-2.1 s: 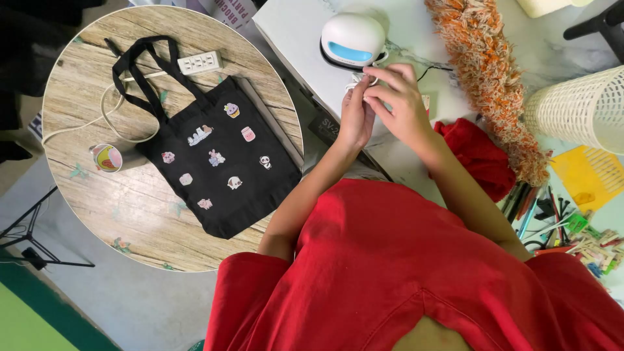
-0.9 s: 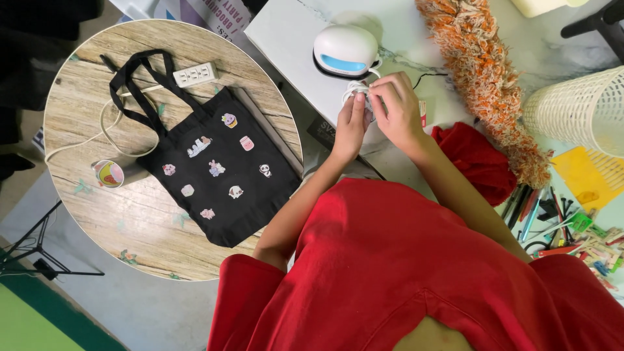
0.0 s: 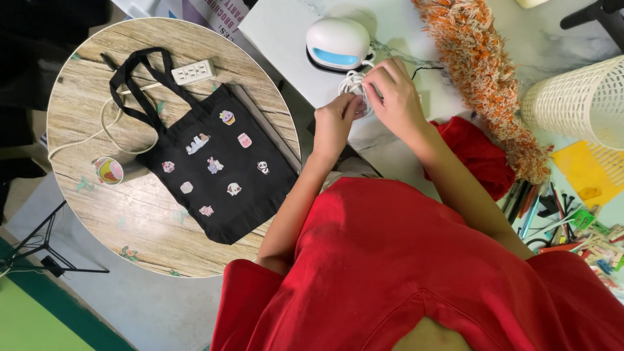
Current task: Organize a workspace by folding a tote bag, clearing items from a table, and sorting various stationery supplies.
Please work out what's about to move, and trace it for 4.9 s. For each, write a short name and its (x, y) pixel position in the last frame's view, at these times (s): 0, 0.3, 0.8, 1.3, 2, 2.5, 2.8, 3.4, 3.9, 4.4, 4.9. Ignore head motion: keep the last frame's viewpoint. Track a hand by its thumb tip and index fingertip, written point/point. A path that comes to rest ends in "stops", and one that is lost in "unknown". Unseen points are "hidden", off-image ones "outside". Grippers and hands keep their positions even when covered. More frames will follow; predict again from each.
coiled white power cord: (355, 90) (361, 100) (364, 97) (368, 99) (368, 98) (371, 102) (374, 106) (376, 111) (372, 111) (369, 110) (370, 106)
left hand: (360, 100)/(359, 99) (356, 89)/(357, 73) (358, 88)/(354, 83) (363, 89)/(360, 83) (358, 85)/(358, 81) (360, 88)/(358, 85) (367, 92)/(365, 87) (367, 99)/(367, 89) (365, 87)/(364, 84) (361, 84)/(359, 82) (359, 84)/(359, 81)
right hand: (365, 83)/(370, 83) (363, 89)/(367, 87) (369, 86)/(370, 83) (372, 86)/(373, 83) (376, 82)/(378, 81) (373, 82)/(377, 80) (373, 83)/(376, 80) (375, 91)/(378, 88) (371, 91)/(378, 85) (368, 98)/(372, 94) (374, 90)/(378, 89)

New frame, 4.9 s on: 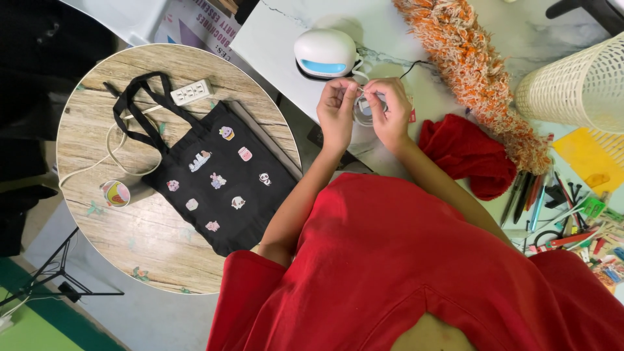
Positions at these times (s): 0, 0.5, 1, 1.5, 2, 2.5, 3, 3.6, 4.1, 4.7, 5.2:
left hand: (352, 86)/(352, 84) (361, 95)/(360, 90) (362, 99)/(361, 92) (364, 98)/(360, 90) (361, 95)/(357, 92) (360, 94)/(358, 84) (354, 95)/(350, 91) (347, 107)/(352, 97) (355, 104)/(354, 104) (352, 107)/(352, 98) (350, 102)/(351, 101)
right hand: (366, 91)/(370, 90) (368, 91)/(373, 88) (372, 91)/(375, 88) (369, 94)/(369, 88) (366, 99)/(372, 88) (366, 101)/(377, 84) (361, 105)/(363, 90) stops

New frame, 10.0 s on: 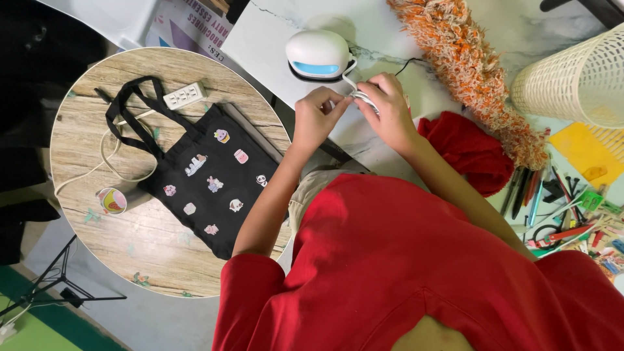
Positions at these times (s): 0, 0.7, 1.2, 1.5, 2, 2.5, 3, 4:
white and blue mini heat press: (317, 55) (317, 55) (317, 55) (317, 55) (317, 55) (317, 55) (312, 41) outside
coiled white power cord: (364, 98) (365, 95) (365, 95) (366, 95) (366, 96) (369, 97) (357, 65) outside
left hand: (349, 100)/(340, 102) (349, 98)/(340, 93) (349, 96)/(343, 87) (351, 95)/(346, 91) (350, 95)/(349, 95) (326, 81)/(313, 87) (319, 77)/(269, 6) outside
right hand: (358, 102)/(359, 86) (359, 98)/(361, 83) (360, 99)/(362, 84) (360, 99)/(363, 84) (361, 100)/(364, 84) (362, 107)/(365, 91) (350, 80)/(351, 21) outside

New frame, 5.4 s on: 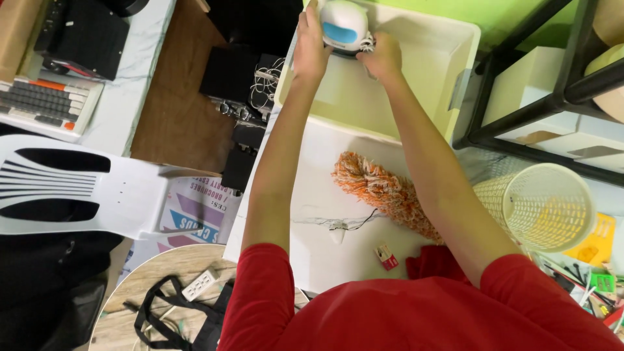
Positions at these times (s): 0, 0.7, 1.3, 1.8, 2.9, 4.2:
white and blue mini heat press: (343, 25) (329, 29) (330, 64) hidden hidden hidden
coiled white power cord: (367, 45) (361, 57) (378, 57) hidden hidden hidden
black tote bag with stickers: (200, 320) (200, 320) (200, 320) (200, 320) (197, 301) (202, 319)
left hand: (331, 47)/outside (319, 35)/(327, 37) (327, 117)/(328, 110) (283, 250)/(280, 241) (220, 314)/(213, 311) (181, 312)/(172, 297)
right hand: (358, 58)/(369, 43) (363, 68)/(366, 42) (361, 91)/(357, 86) (287, 259)/(277, 246) (237, 289)/(231, 279) (206, 284)/(202, 274)

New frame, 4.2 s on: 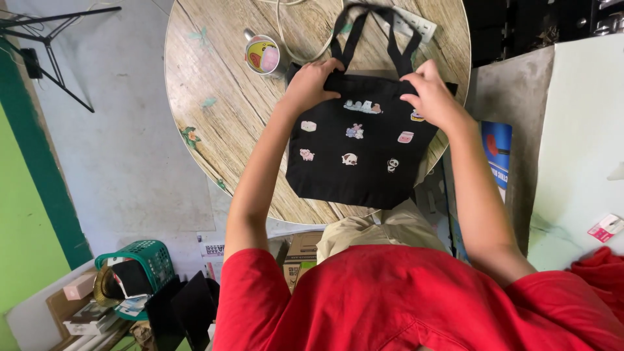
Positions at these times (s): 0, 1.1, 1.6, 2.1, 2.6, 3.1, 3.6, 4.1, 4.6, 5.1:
black tote bag with stickers: (359, 135) (320, 99) (314, 93) (317, 97) (313, 100) (322, 93) (317, 102) (324, 142) (331, 122) (332, 117)
left hand: (337, 98)/(340, 69) (305, 160)/(301, 138) (278, 95)/(273, 74) (287, 86)/(278, 59) (308, 96)/(293, 68) (316, 81)/(303, 60) (298, 89)/(289, 87) (299, 144)/(294, 137) (310, 150)/(309, 141) (311, 127)/(308, 131)
right hand: (401, 99)/(402, 78) (367, 146)/(363, 132) (345, 60)/(346, 57) (346, 58)/(344, 44) (318, 96)/(316, 70) (336, 135)/(334, 133) (340, 104)/(342, 94) (357, 129)/(343, 139) (362, 149)/(354, 136) (361, 106)/(373, 106)

